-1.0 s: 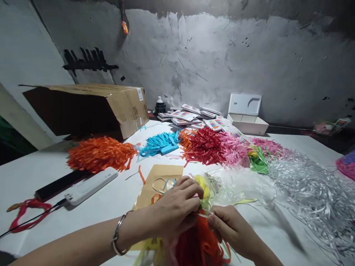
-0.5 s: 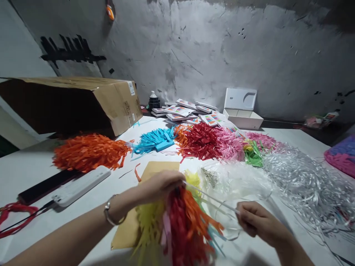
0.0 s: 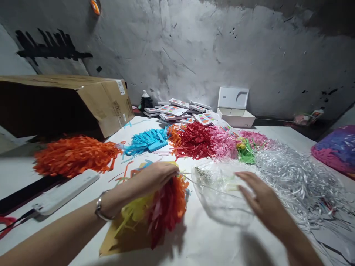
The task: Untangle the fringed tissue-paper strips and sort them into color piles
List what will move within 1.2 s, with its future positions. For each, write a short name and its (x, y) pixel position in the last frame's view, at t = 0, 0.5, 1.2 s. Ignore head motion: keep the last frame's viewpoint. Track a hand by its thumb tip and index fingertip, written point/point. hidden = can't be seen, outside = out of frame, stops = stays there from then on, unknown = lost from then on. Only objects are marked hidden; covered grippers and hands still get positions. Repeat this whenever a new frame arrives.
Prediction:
multicolored tissue-paper tassel bundle: (158, 201) (164, 215) (178, 226)
thin white ribbon: (191, 180) (186, 189) hidden
left hand: (175, 173)/(175, 181) (182, 189)/(183, 192) (183, 207)/(187, 167)
right hand: (242, 188)/(237, 177) (189, 190)/(191, 196) (183, 193)/(190, 205)

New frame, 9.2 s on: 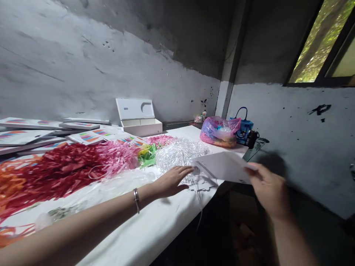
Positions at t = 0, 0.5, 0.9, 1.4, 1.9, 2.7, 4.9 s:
white cardboard packaging sleeve: (225, 167) outside outside outside outside hidden hidden
left hand: (189, 187)/(195, 173) (182, 257)/(203, 219) (131, 264)/(153, 253) (124, 244)/(139, 248) (122, 239)/(136, 245) (105, 262)/(117, 256) unknown
right hand: (247, 170)/(244, 167) (236, 232)/(225, 224) (167, 244)/(150, 251) (170, 261)/(160, 253) (177, 261)/(177, 253) outside outside

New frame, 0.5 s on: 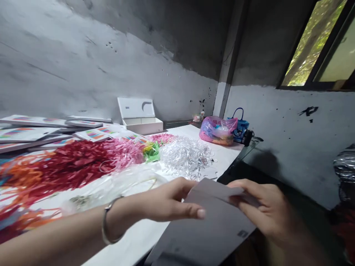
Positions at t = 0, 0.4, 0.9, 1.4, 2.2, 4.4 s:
white cardboard packaging sleeve: (205, 225) (143, 254) (135, 247) (141, 244) (124, 257) outside
left hand: (200, 203)/(210, 189) (161, 217)/(172, 216) (150, 209)/(160, 215) (148, 207)/(156, 214) (142, 216)/(147, 217) unknown
right hand: (233, 194)/(225, 190) (183, 209)/(172, 211) (184, 222)/(177, 216) (190, 222)/(189, 217) (155, 245)/(146, 227) outside/(95, 248)

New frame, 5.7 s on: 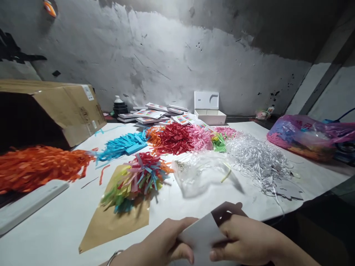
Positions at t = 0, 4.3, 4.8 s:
white cardboard packaging sleeve: (208, 236) (190, 215) (186, 218)
left hand: (195, 257)/(200, 232) (167, 206)/(169, 216) (166, 211)/(171, 216)

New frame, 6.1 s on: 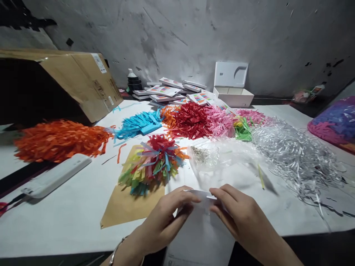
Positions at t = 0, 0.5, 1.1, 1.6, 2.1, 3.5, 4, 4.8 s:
multicolored tissue-paper tassel bundle: (151, 164) (151, 164) (151, 164) (151, 164) (151, 164) (168, 155) (170, 141) (170, 141)
white cardboard packaging sleeve: (201, 235) (201, 235) (203, 237) (201, 233) (201, 238) (94, 212) (75, 214) (83, 217)
left hand: (187, 207)/(200, 203) (194, 204)/(200, 184) (195, 202)/(202, 186) (191, 190)/(195, 200) (188, 200)/(190, 206) (129, 162)/(131, 164) (106, 169)/(110, 177) (115, 174)/(126, 176)
right hand: (215, 206)/(209, 193) (213, 197)/(210, 197) (212, 207)/(217, 202) (221, 208)/(227, 222) (238, 218)/(224, 223) (151, 193)/(148, 183) (152, 159)/(157, 150) (155, 159)/(147, 149)

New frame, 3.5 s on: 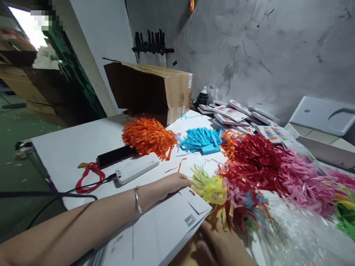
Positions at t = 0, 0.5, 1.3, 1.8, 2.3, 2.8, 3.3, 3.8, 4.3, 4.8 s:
multicolored tissue-paper tassel bundle: (232, 197) (242, 182) stops
white cardboard packaging sleeve: (155, 233) (152, 242) (158, 256) (158, 258) (157, 260) (160, 264) (149, 265) outside outside outside
brown paper envelope: (191, 251) (191, 251) (191, 251) (205, 248) (205, 253) (211, 248) (204, 227) (215, 247) (185, 221) (185, 221)
left hand: (195, 186)/(192, 187) (184, 194)/(181, 201) (192, 208)/(196, 211) (192, 218)/(197, 226) (195, 208)/(178, 224) (196, 207)/(178, 221) (188, 188)/(184, 203) (201, 205)/(187, 221) (195, 176)/(186, 161) outside/(230, 260)
right hand: (203, 238)/(201, 219) (219, 198)/(222, 184) (231, 208)/(230, 193) (200, 209)/(193, 206) (196, 211)/(194, 216) (201, 211)/(196, 217) (215, 247)/(222, 202) (206, 208)/(201, 208) (220, 231)/(231, 196) outside

